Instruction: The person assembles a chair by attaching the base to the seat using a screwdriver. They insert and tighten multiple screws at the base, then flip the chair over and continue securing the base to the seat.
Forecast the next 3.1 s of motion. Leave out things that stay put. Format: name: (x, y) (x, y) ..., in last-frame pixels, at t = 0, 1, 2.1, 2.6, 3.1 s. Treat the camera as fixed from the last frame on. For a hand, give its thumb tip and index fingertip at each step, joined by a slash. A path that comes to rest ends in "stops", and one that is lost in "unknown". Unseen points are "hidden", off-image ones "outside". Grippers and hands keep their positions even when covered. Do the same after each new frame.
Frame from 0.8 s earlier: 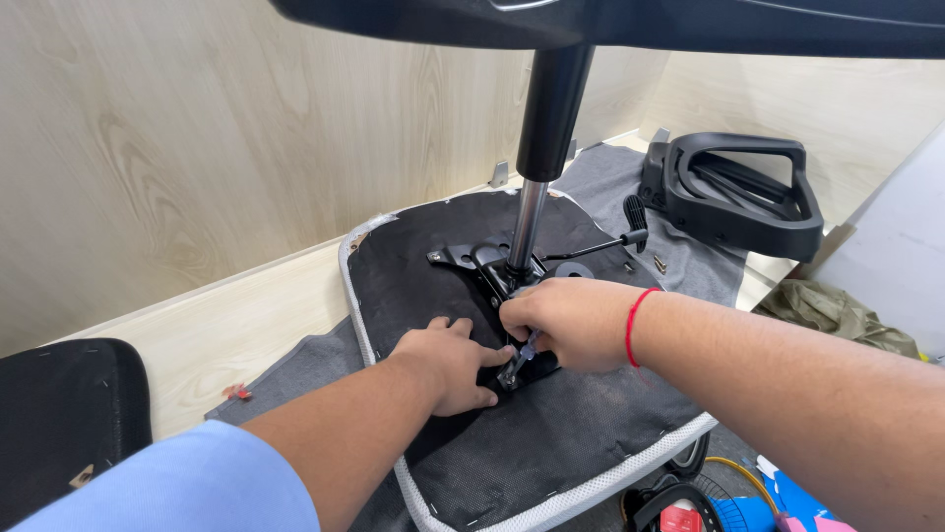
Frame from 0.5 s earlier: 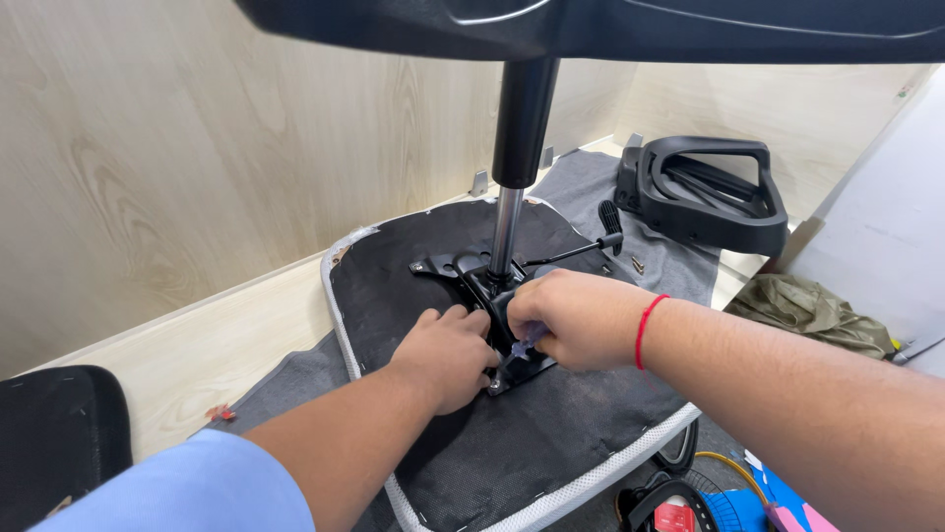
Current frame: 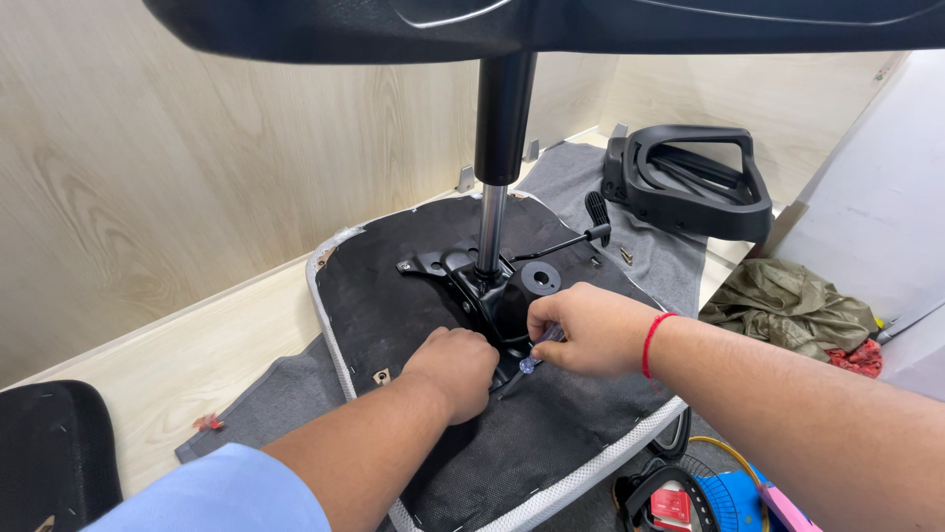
small screwdriver with clear blue handle: (532, 362) (506, 351) (504, 338) (508, 344) (503, 351)
right hand: (538, 355)/(542, 345) (503, 344)/(517, 329) (502, 320)/(521, 317) (500, 326)/(511, 319) (490, 330)/(524, 331)

